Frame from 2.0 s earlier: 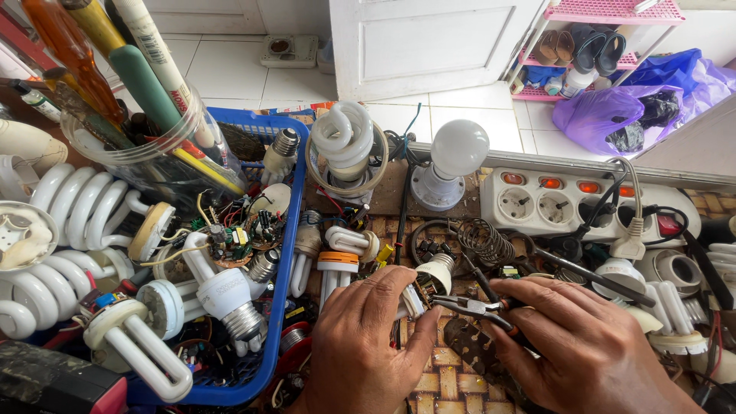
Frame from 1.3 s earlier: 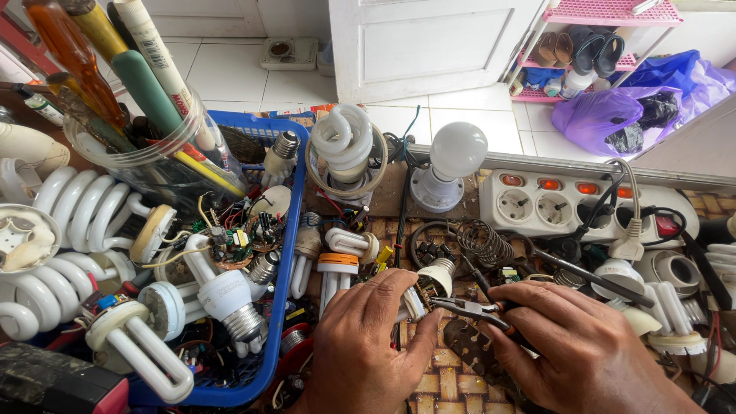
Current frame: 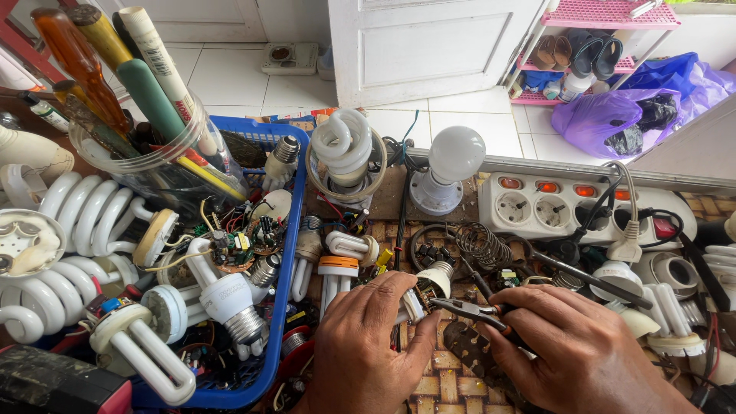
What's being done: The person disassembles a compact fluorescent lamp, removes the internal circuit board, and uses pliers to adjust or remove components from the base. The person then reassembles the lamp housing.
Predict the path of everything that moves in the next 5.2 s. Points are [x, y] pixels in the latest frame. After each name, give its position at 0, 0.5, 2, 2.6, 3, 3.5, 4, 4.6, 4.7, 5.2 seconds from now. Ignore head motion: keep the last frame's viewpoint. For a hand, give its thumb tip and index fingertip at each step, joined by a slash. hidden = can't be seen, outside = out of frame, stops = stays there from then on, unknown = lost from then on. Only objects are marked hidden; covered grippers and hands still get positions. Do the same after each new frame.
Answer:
opened compact fluorescent lamp with white screw base: [422, 294] [424, 295] [444, 287] [447, 282] [443, 278] [439, 281] [430, 273] [434, 275] [435, 275] [439, 280]
needle-nose pliers with black handles: [475, 313] [476, 314] [484, 336] [484, 337] [478, 341] [479, 342] [484, 358] [483, 311] stops
left hand: [435, 312]/[414, 279] [434, 315]/[416, 280] [447, 318]/[436, 292] [450, 317]/[438, 294] [444, 312]/[433, 286] [442, 311]/[429, 286] [433, 298]/[421, 274] [438, 298]/[427, 276] [436, 297]/[428, 277] [439, 300]/[433, 279]
right hand: [487, 328]/[502, 327] [487, 329]/[516, 338] [491, 342]/[525, 396] [490, 344]/[537, 407] [487, 340]/[540, 385] [488, 342]/[538, 397] [493, 367]/outside [497, 329]/[530, 331] [496, 331]/[527, 330] [491, 334]/[531, 340]

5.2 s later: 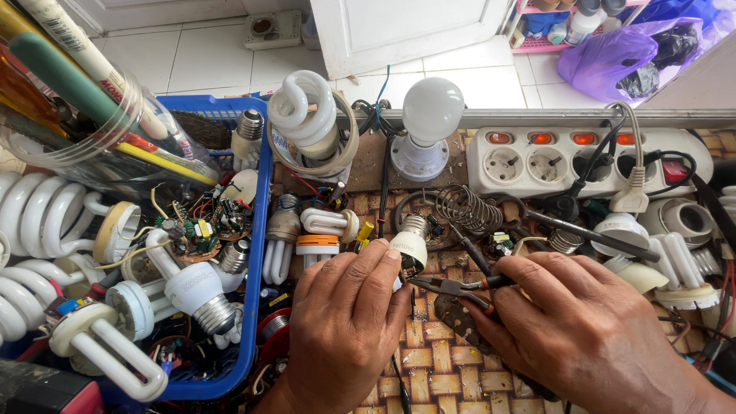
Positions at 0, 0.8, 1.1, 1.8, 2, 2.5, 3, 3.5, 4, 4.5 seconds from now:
opened compact fluorescent lamp with white screw base: [406, 255] [410, 263] [403, 262] [405, 264] [405, 263] [407, 264] [407, 265] [414, 266] [415, 266] [422, 270]
needle-nose pliers with black handles: [457, 290] [458, 306] [464, 275] [455, 284] [455, 283] [456, 287] [457, 290] [464, 303] [462, 299] [467, 307]
left hand: [408, 277]/[398, 255] [411, 287]/[396, 261] [408, 286]/[391, 257] [408, 287]/[394, 259] [409, 287]/[393, 259] [410, 286]/[396, 260] [410, 286]/[397, 258] [420, 290]/[406, 266] [415, 289]/[404, 265] [422, 296]/[415, 274]
right hand: [468, 308]/[512, 310] [472, 308]/[517, 368] [477, 298]/[496, 293] [471, 299]/[493, 281] [473, 302]/[495, 284] [469, 303]/[500, 297] [467, 309]/[493, 308] [469, 317]/[502, 338] [468, 308]/[490, 350] [471, 311]/[519, 361]

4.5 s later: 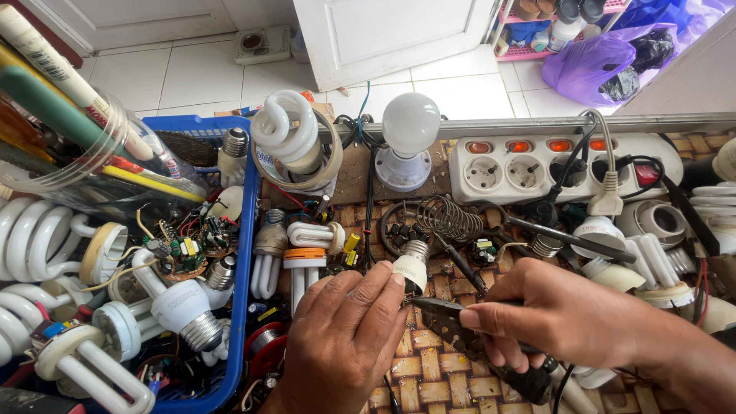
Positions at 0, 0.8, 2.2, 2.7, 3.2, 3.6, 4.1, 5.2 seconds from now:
opened compact fluorescent lamp with white screw base: [408, 277] [390, 268] [396, 272] [393, 271] [389, 268] [389, 267] [396, 267] [393, 275]
needle-nose pliers with black handles: [454, 312] [445, 286] [453, 292] [450, 287] [445, 299] [446, 299] [452, 305] [444, 287]
left hand: [409, 303]/[401, 281] [401, 288]/[377, 265] [407, 296]/[380, 266] [409, 296]/[379, 266] [399, 291]/[376, 268] [399, 295]/[381, 267] [399, 295]/[388, 272] [407, 295]/[380, 270]
right hand: [458, 316]/[506, 364] [457, 302]/[476, 294] [463, 309]/[497, 315] [461, 306]/[487, 304] [459, 316]/[486, 321] [462, 317]/[491, 323] [458, 322]/[507, 339] [453, 303]/[476, 289]

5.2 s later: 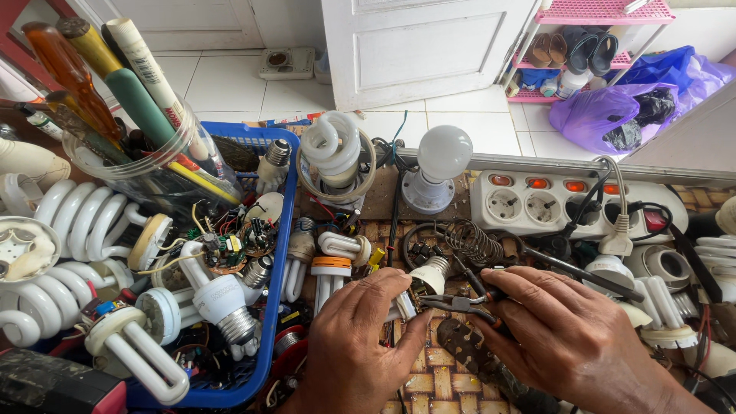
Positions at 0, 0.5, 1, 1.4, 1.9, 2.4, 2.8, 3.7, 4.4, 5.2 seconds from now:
needle-nose pliers with black handles: [465, 305] [467, 311] [471, 326] [475, 329] [470, 325] [472, 308] [465, 306] [472, 324] [502, 321] [467, 304]
left hand: [429, 309]/[407, 282] [432, 312]/[411, 283] [433, 313]/[419, 289] [433, 316]/[422, 294] [427, 308]/[411, 288] [419, 298]/[401, 277] [420, 301]/[404, 280] [430, 313]/[417, 290] [423, 305]/[406, 279] [430, 311]/[410, 283]
right hand: [473, 320]/[495, 309] [477, 329]/[505, 334] [477, 339]/[517, 370] [484, 338]/[513, 380] [475, 336]/[500, 381] [481, 332]/[499, 339] [476, 325]/[492, 320] [479, 347]/[512, 356] [519, 338]/[554, 404] [476, 320]/[491, 321]

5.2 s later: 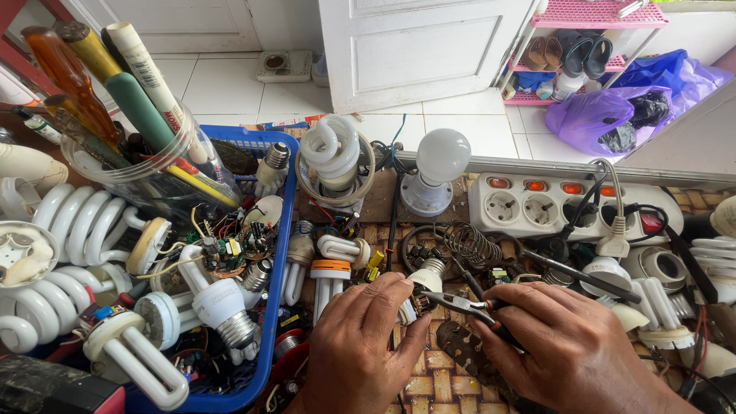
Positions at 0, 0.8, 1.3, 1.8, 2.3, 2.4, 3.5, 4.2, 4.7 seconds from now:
needle-nose pliers with black handles: [467, 306] [465, 304] [470, 308] [471, 310] [472, 317] [472, 318] [469, 330] [475, 316] [465, 309]
right hand: [477, 322]/[491, 323] [475, 324]/[490, 320] [476, 325]/[508, 333] [479, 326]/[508, 332] [483, 335]/[501, 329] [481, 336]/[499, 332] [478, 348]/[503, 348] [493, 331]/[481, 363] [479, 331]/[488, 316]

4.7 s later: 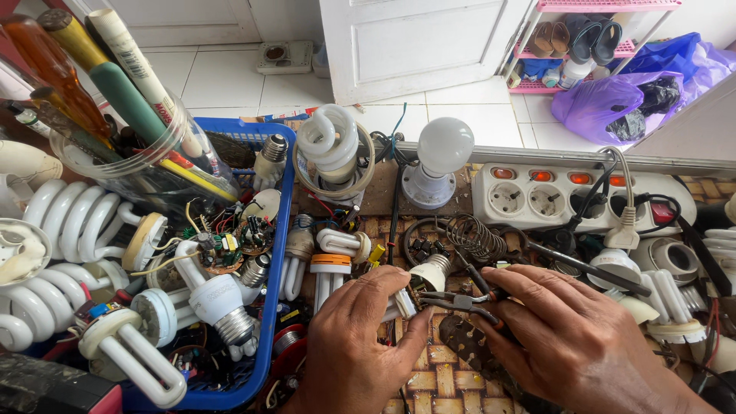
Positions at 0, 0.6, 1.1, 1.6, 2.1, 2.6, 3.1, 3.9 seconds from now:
needle-nose pliers with black handles: [467, 302] [467, 301] [467, 301] [468, 305] [469, 315] [478, 326] [475, 324] [474, 308]
left hand: [428, 310]/[406, 279] [431, 308]/[407, 279] [429, 310]/[408, 279] [431, 316]/[410, 281] [434, 311]/[414, 283] [433, 318]/[423, 294] [427, 304]/[411, 282] [432, 309]/[415, 283]
right hand: [482, 325]/[491, 309] [479, 319]/[496, 312] [482, 325]/[494, 312] [478, 323]/[508, 326] [479, 336]/[498, 329] [487, 332]/[513, 379] [485, 337]/[509, 374] [490, 330]/[505, 316]

